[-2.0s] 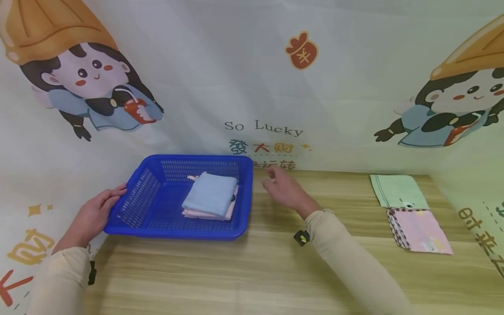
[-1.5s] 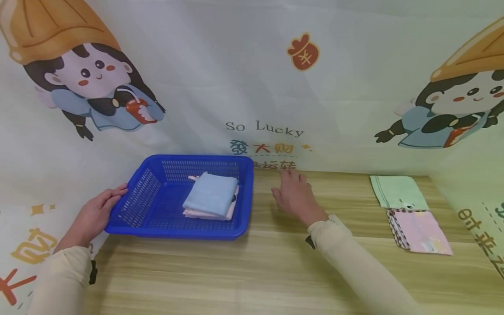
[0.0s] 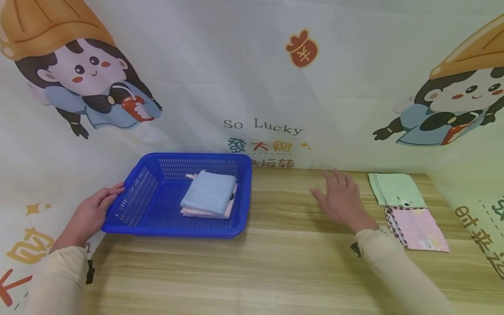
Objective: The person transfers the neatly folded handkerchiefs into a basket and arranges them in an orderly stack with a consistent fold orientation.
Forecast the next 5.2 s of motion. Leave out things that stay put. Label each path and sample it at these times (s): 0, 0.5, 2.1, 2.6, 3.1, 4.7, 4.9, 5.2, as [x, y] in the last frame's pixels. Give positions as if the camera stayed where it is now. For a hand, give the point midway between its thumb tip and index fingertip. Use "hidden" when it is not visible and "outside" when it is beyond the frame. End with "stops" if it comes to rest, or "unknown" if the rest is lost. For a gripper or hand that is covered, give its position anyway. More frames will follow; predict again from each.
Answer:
pink handkerchief with checkered trim: [417, 228] [417, 228] [417, 228] [415, 227] [415, 227] hidden [404, 223] [401, 219]
right hand: [308, 177] [329, 182] [390, 203] [402, 213] [409, 224] unknown

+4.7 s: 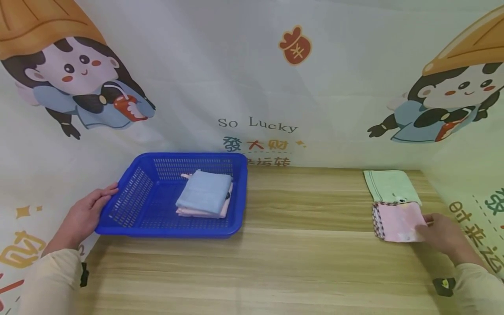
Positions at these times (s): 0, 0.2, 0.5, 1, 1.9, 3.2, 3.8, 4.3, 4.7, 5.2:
pink handkerchief with checkered trim: hidden [399, 220] [396, 216] [393, 210] [380, 199] [356, 188] [342, 183] [330, 174] [320, 174] [310, 168]

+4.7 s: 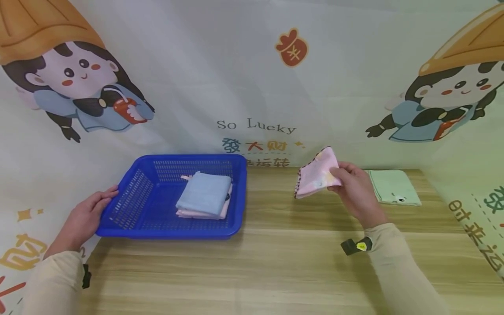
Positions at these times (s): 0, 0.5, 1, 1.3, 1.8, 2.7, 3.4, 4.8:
pink handkerchief with checkered trim: [318, 174] [308, 168] [299, 165] [292, 163] [280, 161] [255, 161] [233, 163] [206, 160]
right hand: [319, 166] [309, 160] [301, 157] [295, 156] [284, 153] [260, 153] [239, 155] [210, 158]

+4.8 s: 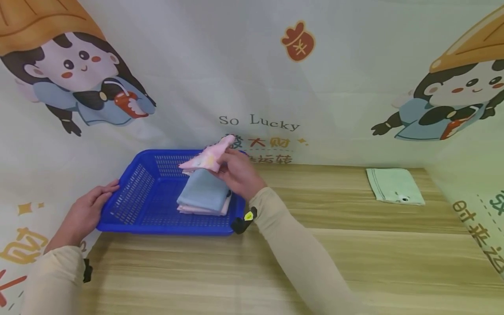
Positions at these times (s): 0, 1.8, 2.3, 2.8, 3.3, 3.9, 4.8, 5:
pink handkerchief with checkered trim: [208, 157] [200, 173] [203, 176] [204, 178] [205, 181] [205, 182] stops
right hand: [212, 154] [197, 172] [207, 174] [210, 180] [211, 182] [210, 185] [221, 182] [221, 183]

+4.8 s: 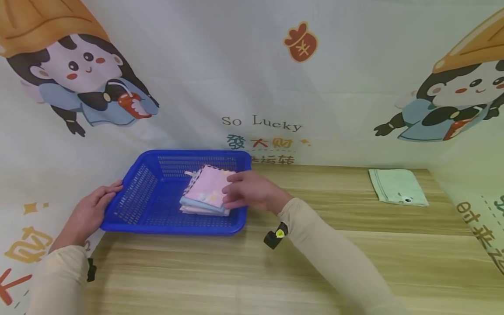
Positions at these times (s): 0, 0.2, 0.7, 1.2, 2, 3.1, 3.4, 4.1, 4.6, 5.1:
right hand: [223, 182] [224, 183] [233, 179] [238, 181] [243, 179] [279, 175] [289, 175] [317, 180] [331, 178] [343, 178]

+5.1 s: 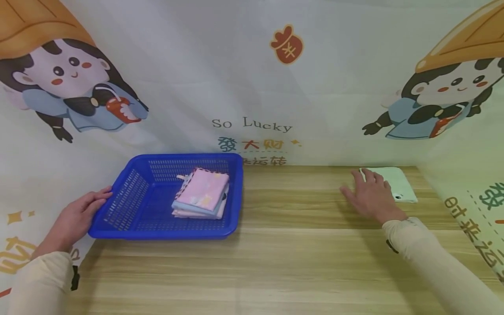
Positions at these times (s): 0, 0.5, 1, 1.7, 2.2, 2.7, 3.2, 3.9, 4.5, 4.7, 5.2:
light green handkerchief: [391, 184] [391, 184] [391, 184] [386, 183] [385, 183] [385, 183] [386, 184] [388, 186] [386, 183] [385, 182] [380, 180]
right hand: [335, 178] [356, 173] [370, 175] [381, 179] [385, 185] [386, 187] [386, 190] [384, 193] [389, 185] [385, 183] [375, 179]

